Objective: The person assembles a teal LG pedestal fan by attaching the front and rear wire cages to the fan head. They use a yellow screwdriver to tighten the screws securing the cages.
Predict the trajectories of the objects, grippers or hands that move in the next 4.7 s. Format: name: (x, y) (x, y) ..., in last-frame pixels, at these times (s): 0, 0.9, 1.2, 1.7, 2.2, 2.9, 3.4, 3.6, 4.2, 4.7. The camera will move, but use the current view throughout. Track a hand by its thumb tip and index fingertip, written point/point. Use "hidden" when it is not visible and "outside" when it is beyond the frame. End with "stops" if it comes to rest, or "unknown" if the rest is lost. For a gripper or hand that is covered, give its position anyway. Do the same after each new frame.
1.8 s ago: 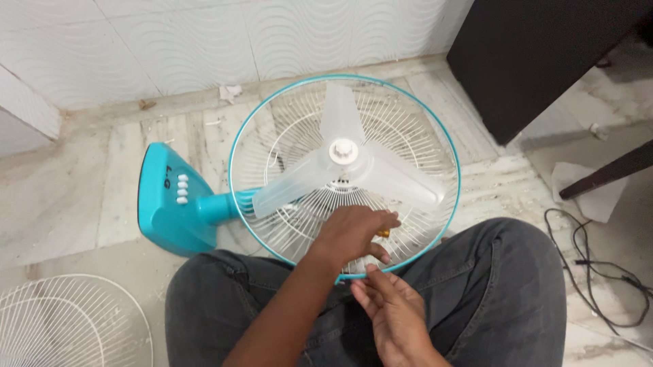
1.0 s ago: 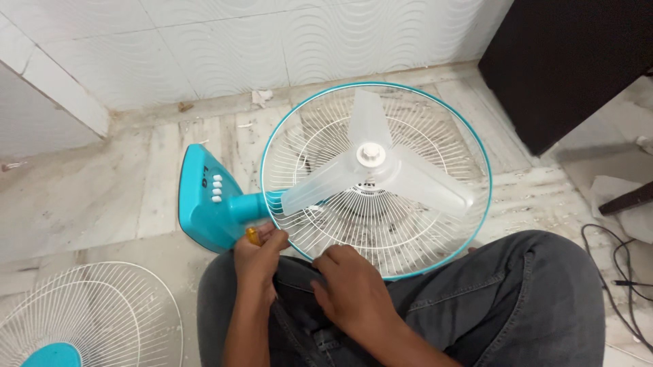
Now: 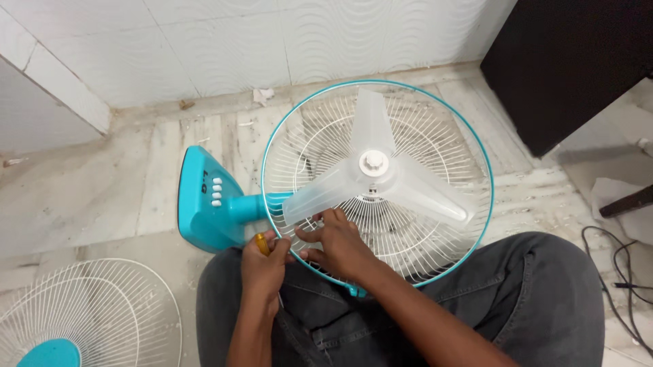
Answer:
yellow screwdriver: (263, 246) (249, 196) (251, 192) (250, 193) (245, 192) (347, 283) (355, 293) (356, 295) (344, 291) (314, 280)
left hand: (287, 241)/(286, 237) (264, 185)/(269, 201) (268, 185)/(271, 200) (266, 197)/(268, 199) (269, 192)/(259, 188) (369, 294)/(357, 270) (355, 291)/(363, 278) (351, 297)/(364, 279) (344, 288)/(352, 276) (308, 270)/(317, 264)
right hand: (303, 259)/(297, 233) (304, 258)/(297, 218) (305, 260)/(298, 224) (305, 261)/(298, 225) (319, 265)/(304, 236) (382, 293)/(373, 280) (386, 290)/(376, 278) (385, 291)/(377, 280) (393, 290)/(392, 284) (417, 288)/(410, 277)

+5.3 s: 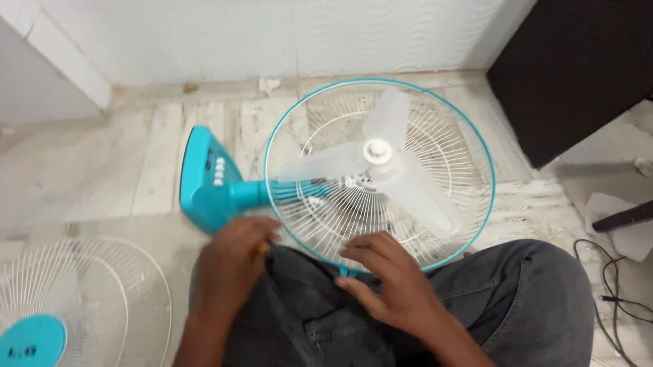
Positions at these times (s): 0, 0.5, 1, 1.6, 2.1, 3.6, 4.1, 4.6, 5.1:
white front wire cage with teal LG badge: (61, 321) (61, 321) (61, 321) outside (36, 353) (354, 147) (369, 150) stops
yellow screwdriver: (262, 249) outside outside outside outside (195, 187) (228, 182) (230, 175) (234, 172)
left hand: (266, 243)/(276, 229) outside outside outside outside (245, 173)/(214, 183) (271, 168)/(243, 178) (272, 160)/(244, 169) (271, 157)/(247, 168)
right hand: (341, 285)/(343, 254) (141, 323)/(152, 315) (73, 345)/(81, 334) (100, 322)/(133, 290) (102, 304)/(132, 283) (465, 164)/(489, 145) (471, 164)/(494, 153) (467, 165)/(487, 157) (466, 167)/(488, 158)

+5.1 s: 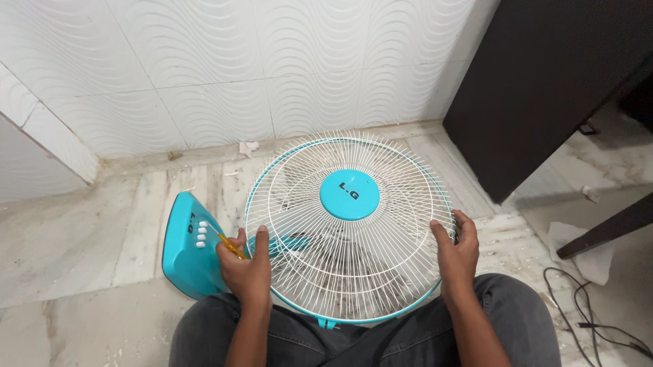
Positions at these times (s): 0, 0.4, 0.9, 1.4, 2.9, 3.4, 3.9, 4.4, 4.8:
yellow screwdriver: (230, 246) (237, 225) (235, 239) (217, 242) (234, 169) (247, 169) (260, 140) (252, 155) (254, 158)
left hand: (263, 229)/(242, 240) (260, 223)/(247, 235) (258, 231)/(248, 237) (259, 238)/(229, 241) (267, 174)/(246, 175) (274, 182)/(253, 183) (280, 163)/(267, 148) (273, 162)/(262, 158) (277, 165)/(263, 160)
right hand: (434, 223)/(453, 212) (449, 220)/(457, 217) (446, 220)/(432, 220) (446, 221)/(434, 223) (445, 219)/(440, 209) (454, 217)/(447, 212) (439, 231)/(445, 218) (453, 218)/(452, 211) (443, 213)/(446, 203)

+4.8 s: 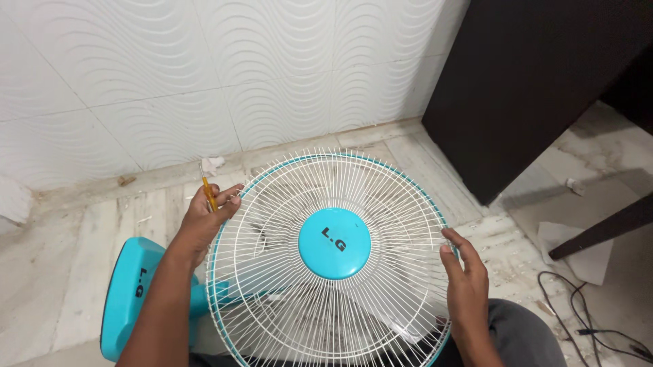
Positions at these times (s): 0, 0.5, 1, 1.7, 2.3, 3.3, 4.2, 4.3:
teal fan with rear cage and blades: (296, 275) (299, 275) (296, 275) (298, 277) (297, 289) stops
yellow screwdriver: (209, 194) (213, 193) (160, 235) (186, 240) (138, 281) (150, 294) (167, 279) (167, 275)
left hand: (238, 199)/(221, 194) (240, 200)/(224, 196) (201, 226)/(178, 237) (226, 246)/(201, 239) (170, 267)/(163, 277) (204, 278)/(172, 283) (217, 266)/(187, 268) (219, 262)/(187, 264)
right hand: (442, 248)/(444, 231) (448, 248)/(454, 228) (446, 241)/(454, 228) (463, 246)/(454, 259) (440, 246)/(452, 227) (457, 256)/(465, 223) (443, 249)/(452, 226) (443, 250)/(451, 226)

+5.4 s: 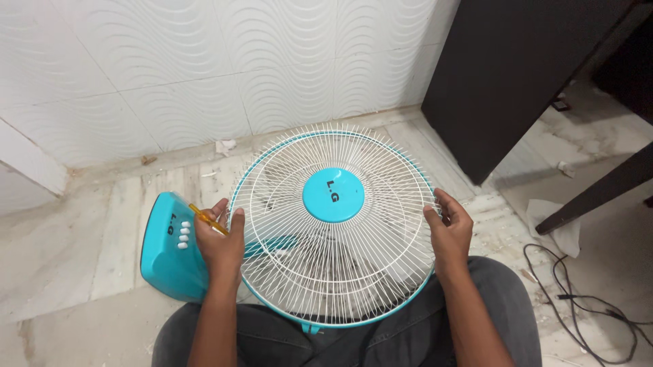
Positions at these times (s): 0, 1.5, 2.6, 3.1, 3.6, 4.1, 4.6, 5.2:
teal fan with rear cage and blades: (302, 233) (303, 239) (305, 236) (307, 235) (305, 237) (305, 237) (306, 232) (316, 246)
white front wire cage with teal LG badge: (333, 210) (333, 213) (332, 211) (334, 213) (335, 215) (336, 216) (338, 215) (344, 222)
yellow screwdriver: (206, 218) (202, 219) (201, 216) (209, 251) (209, 250) (210, 246) (216, 208) (224, 224)
left hand: (240, 213)/(219, 211) (235, 219)/(218, 217) (229, 206)/(234, 211) (237, 240)/(224, 250) (242, 243)/(226, 247) (244, 242)/(234, 241) (248, 223)/(228, 199) (246, 232)/(235, 227)
right hand: (426, 207)/(436, 190) (432, 210)/(425, 203) (429, 206)/(420, 204) (429, 206)/(421, 201) (429, 176)/(439, 156) (335, 148)/(354, 128) (343, 151)/(362, 136) (343, 154)/(363, 147)

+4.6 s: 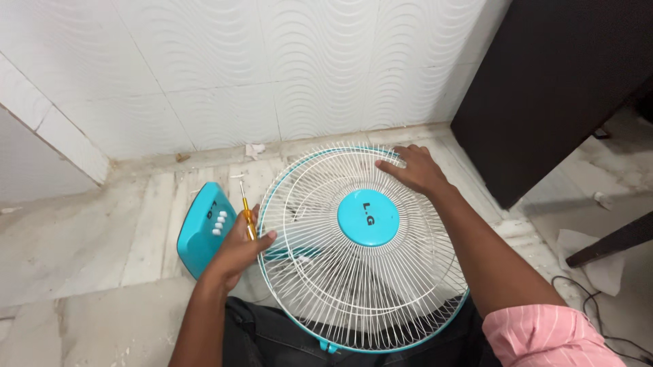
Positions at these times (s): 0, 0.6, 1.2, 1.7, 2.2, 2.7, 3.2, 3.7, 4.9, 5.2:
teal fan with rear cage and blades: (335, 247) (343, 260) (339, 257) (340, 258) (336, 257) (327, 253) stops
white front wire cage with teal LG badge: (367, 231) (372, 239) (369, 236) (372, 242) (370, 245) (359, 247) (364, 251) (362, 253) (359, 246) (361, 247)
yellow screwdriver: (248, 214) (254, 230) (266, 160) (270, 181) (270, 176) (254, 171) (258, 166) (263, 158) (240, 172) (247, 173)
left hand: (278, 233)/(259, 206) (275, 240)/(263, 233) (279, 168)/(274, 167) (283, 193)/(279, 186) (279, 198)/(281, 179) (269, 181)/(260, 184) (273, 187)/(265, 176) (278, 181)/(270, 168) (265, 172)/(252, 180) (263, 172)/(257, 188)
right hand: (377, 167)/(397, 152) (377, 169)/(397, 163) (376, 167)/(396, 162) (375, 171)/(398, 155) (379, 175)/(395, 154) (372, 136)/(379, 141) (368, 139)/(374, 150) (371, 141)/(381, 155) (364, 142)/(381, 148) (378, 133)/(385, 147)

